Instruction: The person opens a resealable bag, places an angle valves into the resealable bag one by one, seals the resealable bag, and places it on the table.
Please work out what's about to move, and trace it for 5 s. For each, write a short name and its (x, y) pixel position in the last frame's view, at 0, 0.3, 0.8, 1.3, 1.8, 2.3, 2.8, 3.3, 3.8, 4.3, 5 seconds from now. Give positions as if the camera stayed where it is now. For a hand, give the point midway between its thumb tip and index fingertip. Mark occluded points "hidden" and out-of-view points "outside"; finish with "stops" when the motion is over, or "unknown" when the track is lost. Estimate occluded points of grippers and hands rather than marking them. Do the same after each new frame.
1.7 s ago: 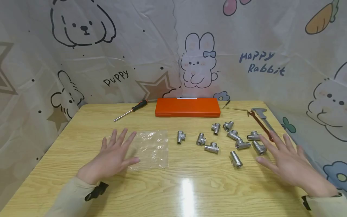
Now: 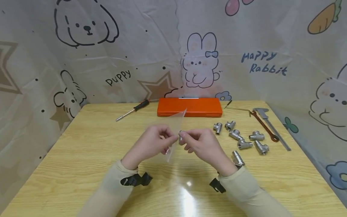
clear resealable plastic bag: (165, 130) (162, 133) (179, 128) (180, 130) (183, 135) (185, 138) (183, 139) (178, 132) (184, 137) (175, 121) (181, 132)
left hand: (175, 140) (179, 146) (180, 147) (178, 142) (174, 143) (175, 145) (167, 142) (153, 133) (170, 131) (149, 126) (160, 136)
right hand: (179, 136) (177, 136) (178, 138) (178, 141) (185, 141) (179, 140) (187, 136) (194, 134) (184, 139) stops

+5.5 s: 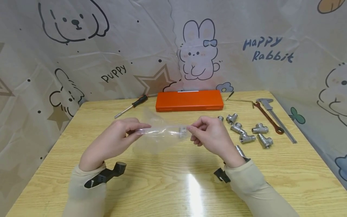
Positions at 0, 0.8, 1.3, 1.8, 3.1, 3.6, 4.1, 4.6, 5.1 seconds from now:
clear resealable plastic bag: (158, 134) (155, 138) (165, 143) (165, 148) (163, 154) (162, 160) (167, 163) (165, 160) (165, 166)
left hand: (148, 129) (152, 118) (163, 141) (170, 146) (172, 143) (167, 148) (173, 151) (169, 149) (175, 154)
right hand: (188, 130) (187, 133) (190, 133) (191, 133) (187, 140) (192, 139) (191, 145) (185, 149) (184, 152)

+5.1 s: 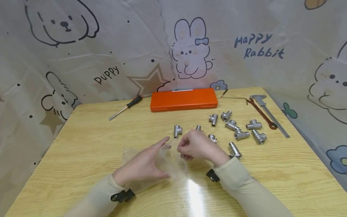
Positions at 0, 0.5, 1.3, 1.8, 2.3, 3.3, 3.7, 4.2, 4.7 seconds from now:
silver angle valve: (177, 131) (177, 131) hidden hidden hidden (185, 150) (179, 151) (169, 156) (168, 160)
left hand: (170, 153) (167, 153) (168, 152) (168, 152) (166, 151) (172, 150) (174, 151) (176, 155) (179, 158)
right hand: (179, 151) (190, 135) (174, 132) (174, 131) (189, 128) (187, 150) (180, 151) (169, 155) (168, 164)

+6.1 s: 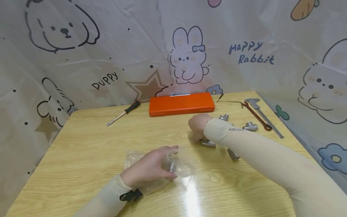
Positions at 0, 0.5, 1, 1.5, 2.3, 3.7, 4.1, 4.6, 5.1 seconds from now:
silver angle valve: hidden (187, 127) (198, 157) (184, 163) (174, 164) (176, 168) (177, 168) (177, 168) hidden
silver angle valve: (233, 154) (233, 154) (233, 154) (233, 154) (233, 154) (233, 154) (235, 151) (213, 154) (180, 164)
right hand: (195, 136) (189, 131) (196, 156) (183, 163) (172, 165) (232, 147) (230, 151) (211, 153) (178, 164)

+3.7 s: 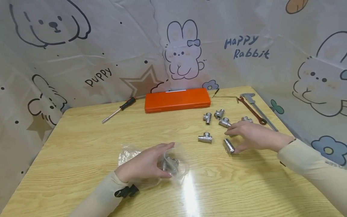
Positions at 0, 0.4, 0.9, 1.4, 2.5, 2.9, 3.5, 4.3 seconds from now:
silver angle valve: (229, 146) (230, 146) (208, 150) (174, 161) (173, 164) stops
silver angle valve: (205, 138) (205, 138) (205, 138) (205, 138) (205, 138) hidden hidden (186, 158)
right hand: (228, 142) (226, 146) (207, 149) (174, 161) (204, 137) (202, 139) (208, 136) (188, 157)

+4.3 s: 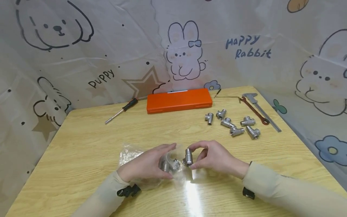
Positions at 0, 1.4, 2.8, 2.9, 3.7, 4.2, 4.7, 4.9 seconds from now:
silver angle valve: (209, 118) (209, 118) (199, 146) (196, 151) (170, 161) (170, 162) hidden hidden
right hand: (190, 157) (207, 121) (200, 146) (197, 152) (167, 160) (169, 158) (218, 115) (223, 109)

